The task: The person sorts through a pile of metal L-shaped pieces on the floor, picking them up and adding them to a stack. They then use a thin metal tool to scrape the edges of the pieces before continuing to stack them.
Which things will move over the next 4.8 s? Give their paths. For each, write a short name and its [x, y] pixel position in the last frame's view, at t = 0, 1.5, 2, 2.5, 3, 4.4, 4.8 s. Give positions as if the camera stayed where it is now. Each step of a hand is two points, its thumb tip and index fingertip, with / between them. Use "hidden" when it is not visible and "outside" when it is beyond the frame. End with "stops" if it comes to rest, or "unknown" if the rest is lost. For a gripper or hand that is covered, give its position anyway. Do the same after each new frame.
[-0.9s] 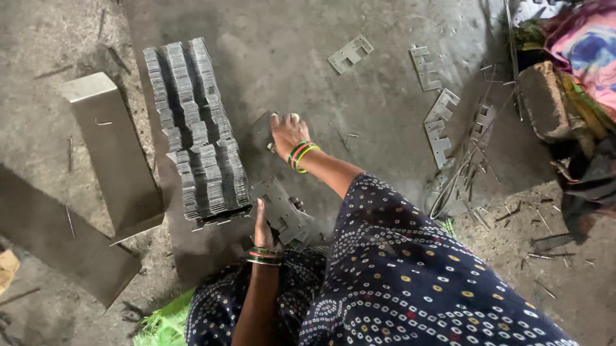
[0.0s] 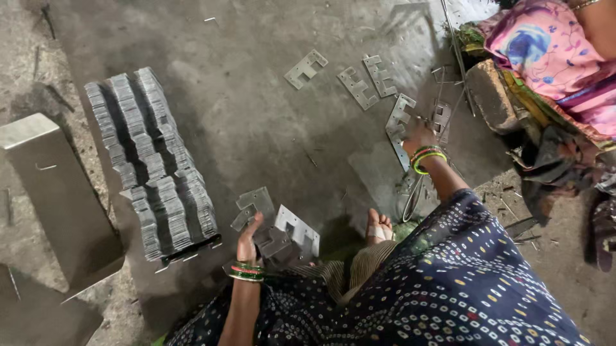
bunch of E-shaped metal plates: [274, 231] [252, 237] [243, 235] [236, 243] [239, 237] [247, 229] [249, 234]
E-shaped metal plate: [401, 149] [285, 230] hidden hidden hidden hidden hidden
E-shaped metal plate: hidden hidden hidden hidden [277, 199] [297, 164] [297, 164]
E-shaped metal plate: hidden hidden hidden hidden hidden [277, 200] [266, 170]
left hand: [256, 217]/[263, 212] [234, 223]/[248, 218] [216, 230]/[228, 216] [207, 236]/[231, 222] [214, 230]/[228, 218] [214, 231]/[224, 217] [226, 229]/[236, 220]
right hand: [406, 136]/[409, 127] [302, 208]/[289, 188] [273, 209]/[268, 193] [279, 224]/[277, 206] [275, 201]/[278, 191] [303, 198]/[295, 194] [287, 183]/[286, 173]

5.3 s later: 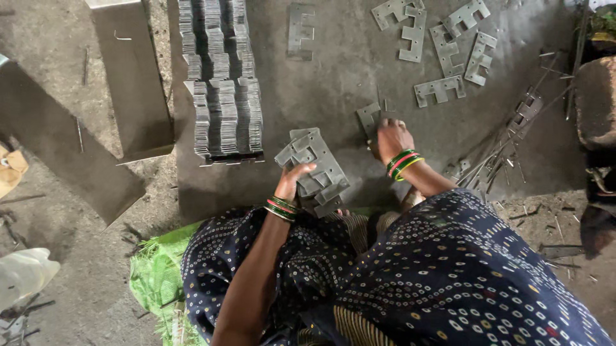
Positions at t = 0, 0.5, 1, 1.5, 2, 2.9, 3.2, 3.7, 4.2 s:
bunch of E-shaped metal plates: [315, 169] [312, 168] [309, 171] [313, 164] [325, 157] [325, 152] [328, 152] [322, 141] [318, 142]
E-shaped metal plate: [439, 90] [439, 90] [428, 101] [364, 123] hidden hidden hidden hidden hidden
E-shaped metal plate: [371, 122] [339, 127] hidden hidden hidden hidden hidden hidden hidden
left hand: [307, 167]/[311, 165] [296, 158]/[306, 153] [281, 154]/[302, 149] [297, 159]/[307, 147] [327, 172]/[326, 153] [284, 127]/[295, 113] [316, 144]/[303, 129] [202, 152]/[196, 145] [203, 143]/[180, 140]
right hand: [370, 142]/[385, 125] [376, 141]/[374, 132] [445, 107]/[442, 84] [384, 145]/[386, 132] [359, 166]/[376, 120] [333, 171]/[345, 126] [338, 167]/[337, 134] [338, 156]/[335, 126] [333, 167]/[326, 131]

